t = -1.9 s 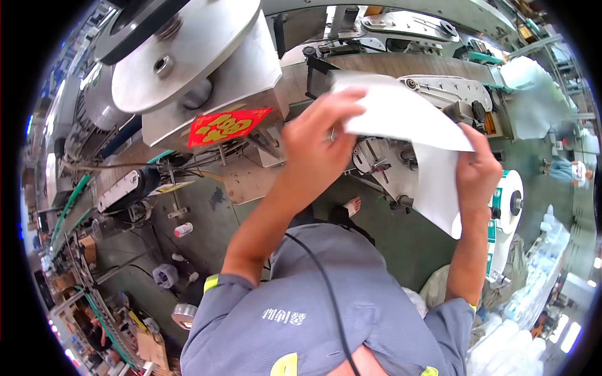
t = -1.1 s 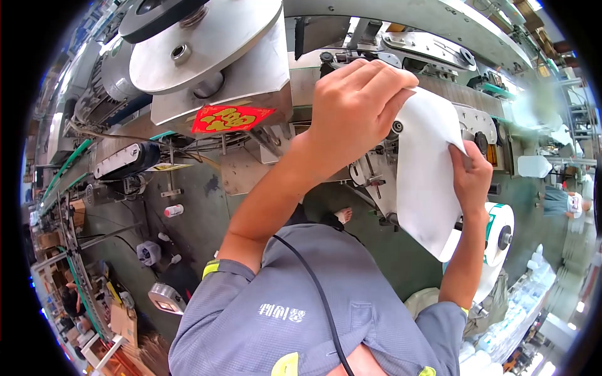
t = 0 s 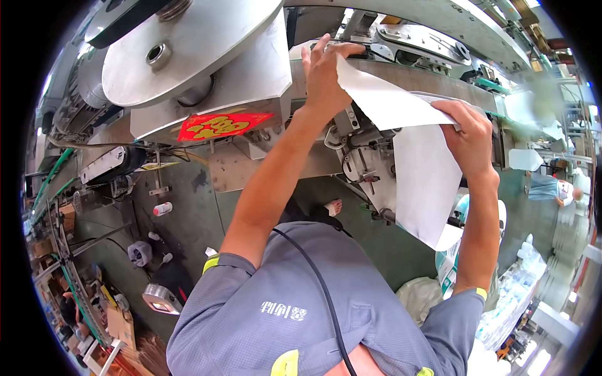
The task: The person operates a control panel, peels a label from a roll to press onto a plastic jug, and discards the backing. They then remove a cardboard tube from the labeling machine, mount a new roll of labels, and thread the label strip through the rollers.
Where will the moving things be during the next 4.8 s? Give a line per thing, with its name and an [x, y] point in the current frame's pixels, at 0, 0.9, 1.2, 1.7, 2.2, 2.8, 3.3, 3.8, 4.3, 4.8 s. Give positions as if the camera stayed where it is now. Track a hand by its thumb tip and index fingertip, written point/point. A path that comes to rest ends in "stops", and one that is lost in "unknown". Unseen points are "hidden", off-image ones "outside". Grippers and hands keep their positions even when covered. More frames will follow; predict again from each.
white label strip with green labels: [417, 127] [399, 102] [388, 85] [384, 88] [393, 117] [382, 104] [369, 98] [374, 110] [369, 110] [369, 111]
left hand: [371, 81]/[355, 40] [332, 56]/[330, 46] [302, 37]/[303, 37] [309, 49]/[309, 59] [290, 46]/[294, 48] [307, 52]/[310, 59] [289, 48]/[297, 52] [305, 69]/[311, 68] [281, 58]/[287, 57] [276, 55]/[282, 52]
right hand: [444, 117]/[440, 105] [408, 94]/[416, 100] [409, 93]/[417, 96] [408, 127]/[415, 118] [424, 154]/[430, 159] [423, 177]/[431, 182] [414, 168]/[423, 175] [418, 205]/[428, 207] [411, 180]/[420, 185] [407, 170]/[417, 175]

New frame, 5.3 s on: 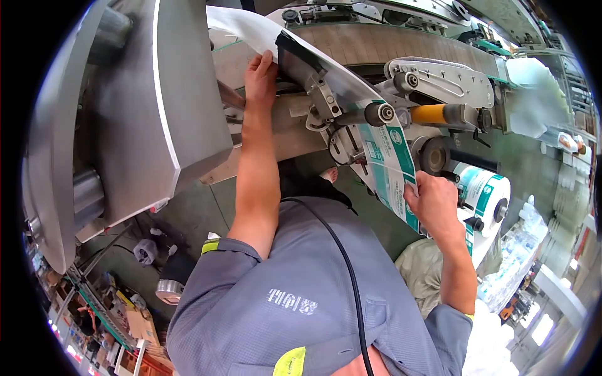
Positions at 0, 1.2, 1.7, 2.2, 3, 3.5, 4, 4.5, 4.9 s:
white label strip with green labels: [350, 90] [349, 90] [342, 87] [339, 93] [317, 81] [316, 77] [299, 100] [310, 55] [324, 55]
left hand: [265, 52]/[271, 51] [265, 50]/[267, 51] [245, 43]/[249, 43] [256, 47]/[261, 47] [249, 53]/[257, 50] [252, 48]/[258, 42] [260, 49]/[263, 47] [264, 38]/[294, 57] [270, 35]/[299, 57]
right hand: [409, 186]/[418, 191] [408, 183]/[417, 186] [396, 161]/[407, 165] [389, 160]/[403, 163] [386, 138]/[395, 141] [386, 136]/[397, 139] [390, 142]/[403, 137] [339, 53]/[298, 26] [348, 35]/[352, 28]

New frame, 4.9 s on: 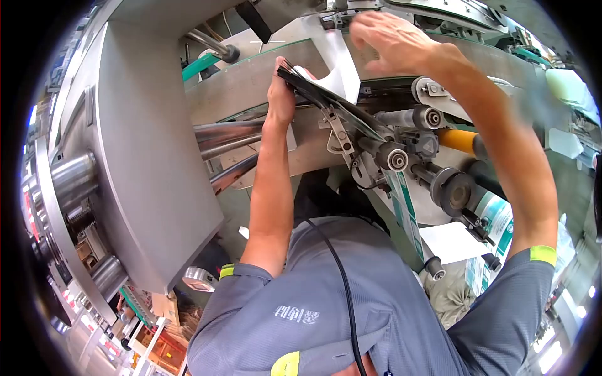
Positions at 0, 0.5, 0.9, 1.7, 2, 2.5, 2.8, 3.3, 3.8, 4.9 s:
white label strip with green labels: [340, 77] [342, 72] [358, 90] [405, 76] [445, 93] [425, 114] [467, 135] [479, 141] [482, 164] [482, 130]
left hand: [278, 59]/[313, 79] [286, 65]/[291, 59] [295, 69]/[296, 56] [352, 53]/[342, 46] [397, 64]/[395, 35] [340, 68]/[347, 36] [386, 72]/[393, 49] [401, 78]/[404, 64] [481, 169]/[478, 151] [484, 143]/[476, 126]
right hand: [364, 55]/[368, 47] [387, 64]/[389, 59] [397, 83]/[396, 79] [486, 89]/[489, 88] [518, 109]/[514, 101] [532, 229]/[529, 217] [515, 219]/[527, 204] [492, 210]/[491, 195] [488, 185]/[488, 182] [434, 137]/[434, 149]

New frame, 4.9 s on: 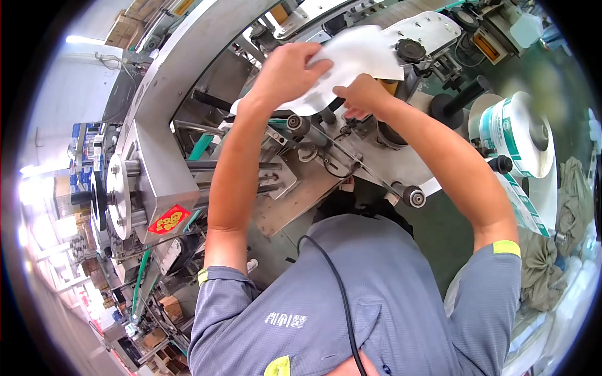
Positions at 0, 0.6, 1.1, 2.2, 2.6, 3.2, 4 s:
white label strip with green labels: [348, 61] [361, 56] [314, 64] [332, 74] [335, 72] [322, 71] [225, 74]
left hand: [326, 65]/[319, 62] [334, 52]/[332, 49] [307, 49]/[296, 57] [332, 53]/[316, 49] [333, 42]/[325, 39] [310, 37]/[304, 28] [186, 53]/[176, 54]
right hand: [335, 97]/[352, 106] [326, 92]/[326, 97] [330, 70]/[334, 71] [335, 98]/[336, 97] [338, 97]/[342, 105] [323, 107]/[326, 108] [293, 66]/[277, 52]

